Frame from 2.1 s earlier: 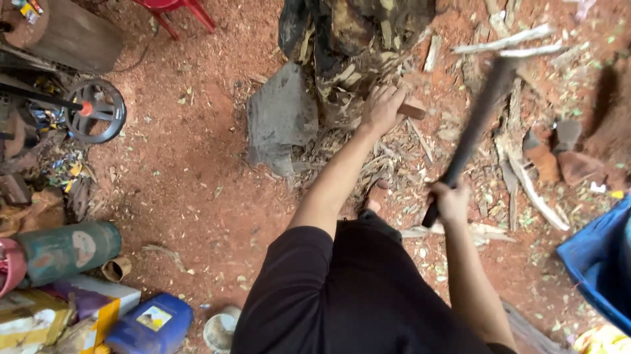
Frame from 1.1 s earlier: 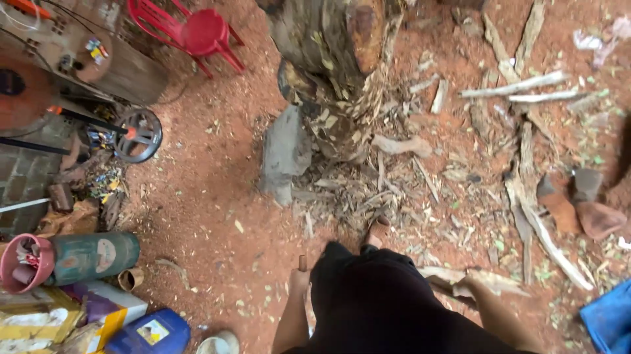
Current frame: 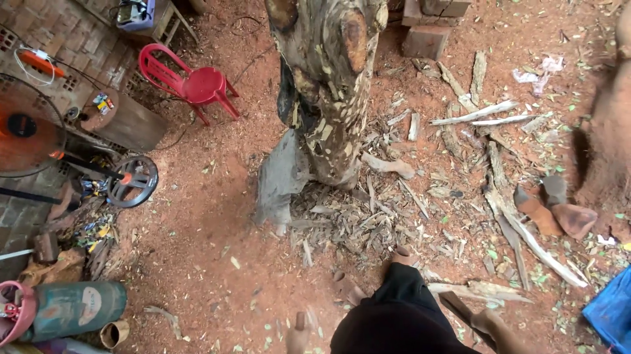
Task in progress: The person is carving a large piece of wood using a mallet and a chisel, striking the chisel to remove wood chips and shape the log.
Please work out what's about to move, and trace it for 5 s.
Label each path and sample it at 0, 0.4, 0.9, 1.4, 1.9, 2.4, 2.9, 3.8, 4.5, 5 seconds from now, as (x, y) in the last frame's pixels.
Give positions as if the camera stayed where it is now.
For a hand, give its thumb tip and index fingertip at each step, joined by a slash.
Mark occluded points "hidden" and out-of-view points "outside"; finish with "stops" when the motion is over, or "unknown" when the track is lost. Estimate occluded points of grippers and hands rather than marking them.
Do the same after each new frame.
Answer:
dark wooden club mallet: (467, 316) (478, 300) (489, 273) (509, 293) (496, 269) (512, 275) (527, 261) (572, 145) (555, 88) (545, 90)
wooden-handled chisel: (299, 334) (333, 284) (384, 260) (369, 280) (382, 277) (379, 269) (391, 230) (435, 175) (462, 166) (430, 162)
left hand: (311, 319)/(306, 316) (343, 281)/(338, 267) (400, 253)/(391, 251) (383, 274)/(373, 277) (394, 271)/(387, 273) (392, 256)/(382, 263) (405, 227)/(395, 230) (441, 165)/(435, 177) (467, 154)/(467, 164) (435, 152)/(432, 162)
right hand: (471, 314)/(484, 315) (482, 305)/(491, 308) (497, 280)/(499, 279) (512, 298)/(518, 301) (503, 278)/(506, 272) (517, 278)/(521, 277) (533, 265)/(536, 273) (582, 145)/(583, 153) (567, 88)/(570, 93) (558, 90)/(561, 95)

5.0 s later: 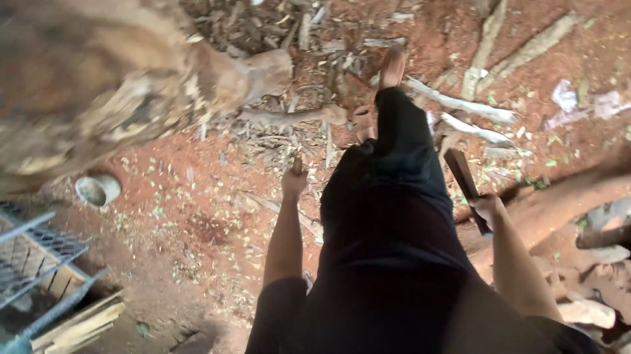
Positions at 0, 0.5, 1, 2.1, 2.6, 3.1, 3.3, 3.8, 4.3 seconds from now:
dark wooden club mallet: (468, 189) (490, 185) (534, 63) outside outside outside outside outside outside
wooden-handled chisel: (296, 177) (296, 165) (290, 181) outside (221, 23) (200, 23) (301, 29) (238, 36) (235, 41)
left hand: (308, 172)/(303, 175) (307, 155)/(303, 158) (296, 175)/(297, 169) outside outside outside outside outside (241, 0)/outside
right hand: (469, 204)/(471, 205) (496, 199)/(501, 202) (507, 112)/(521, 118) outside outside (406, 15)/(414, 9) (411, 41)/(414, 41) (456, 32)/(468, 41) (381, 47)/(393, 61)

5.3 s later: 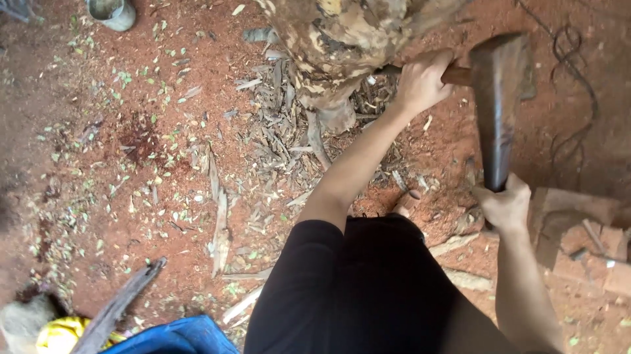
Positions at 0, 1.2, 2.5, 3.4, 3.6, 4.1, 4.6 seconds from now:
dark wooden club mallet: (497, 123) (483, 263) (558, 182) (559, 110) (556, 96) (562, 54) (528, 103)
wooden-handled chisel: (426, 73) (334, 197) (398, 95) (448, 201) (441, 187) (458, 79) (455, 89)
left hand: (448, 67)/(453, 67) (343, 199)/(340, 181) (390, 69)/(384, 73) (455, 190)/(444, 195) (448, 174)/(436, 176) (475, 75)/(477, 79) (470, 80)/(473, 83)
right hand: (478, 189)/(490, 192) (483, 269)/(483, 276) (572, 212)/(581, 214) (571, 119)/(578, 119) (566, 106)/(573, 105) (572, 101)/(573, 93) (546, 118)/(549, 103)

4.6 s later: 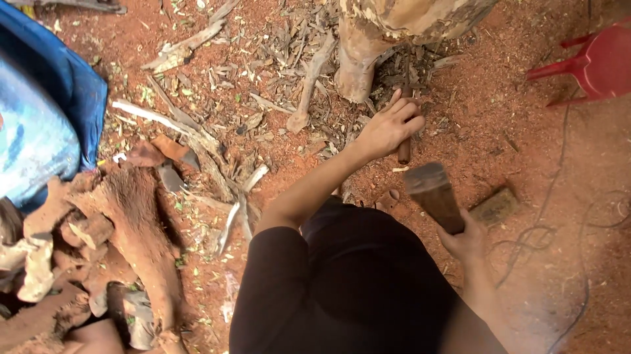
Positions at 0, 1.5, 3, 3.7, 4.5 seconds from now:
dark wooden club mallet: (441, 204) (438, 162) (410, 219) (432, 227) (471, 197)
wooden-handled chisel: (404, 116) (413, 106) (408, 99) (411, 98) (433, 110)
left hand: (419, 123)/(418, 127) (426, 130)/(422, 123) (430, 118)/(418, 120) (431, 113)/(419, 112) (429, 115)/(424, 117)
right hand: (435, 225)/(450, 219) (415, 191)/(423, 194) (415, 232)/(426, 223) (411, 185)/(422, 187) (435, 216)/(439, 221)

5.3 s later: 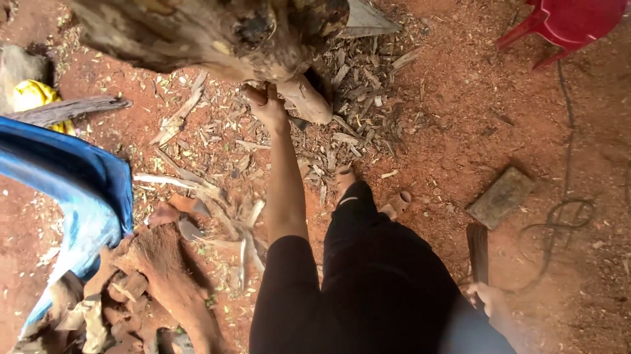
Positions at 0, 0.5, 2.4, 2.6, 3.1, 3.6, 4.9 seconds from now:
dark wooden club mallet: (479, 267) (478, 202) (546, 90) (530, 68) outside outside outside
wooden-handled chisel: (266, 104) (311, 168) (448, 42) outside outside outside (379, 4)
left hand: (274, 85)/(268, 84) (315, 170)/(311, 155) (466, 5)/(464, 7) outside outside outside outside
right hand: (468, 291)/(474, 293) (468, 220)/(473, 219) (551, 105)/(561, 104) (540, 92)/(546, 86) (540, 38)/(539, 42) (466, 45)/(474, 51) (505, 8)/outside

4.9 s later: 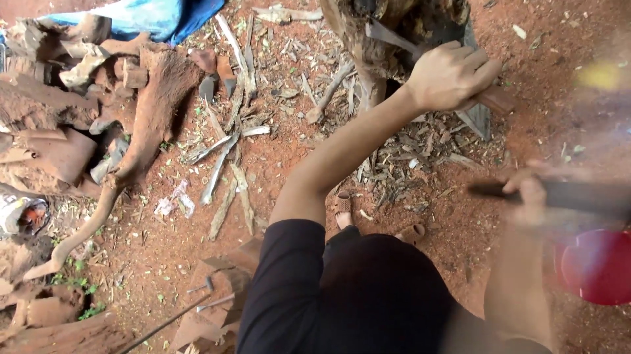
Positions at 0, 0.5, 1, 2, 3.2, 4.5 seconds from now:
dark wooden club mallet: (567, 197) (557, 217) (547, 215) (567, 209) (547, 137) (517, 108)
wooden-handled chisel: (442, 67) (433, 70) (432, 69) (453, 75) (446, 37) (424, 56)
left hand: (499, 82)/(482, 77) (468, 87)/(466, 80) (466, 85)/(462, 75) (489, 87)/(483, 80) (474, 46)/(475, 35) (457, 71)/(450, 65)
right hand: (524, 178)/(565, 190) (516, 184)/(527, 183) (511, 190)/(522, 194) (533, 197)/(545, 202) (479, 162)/(490, 170) (447, 160)/(448, 161)

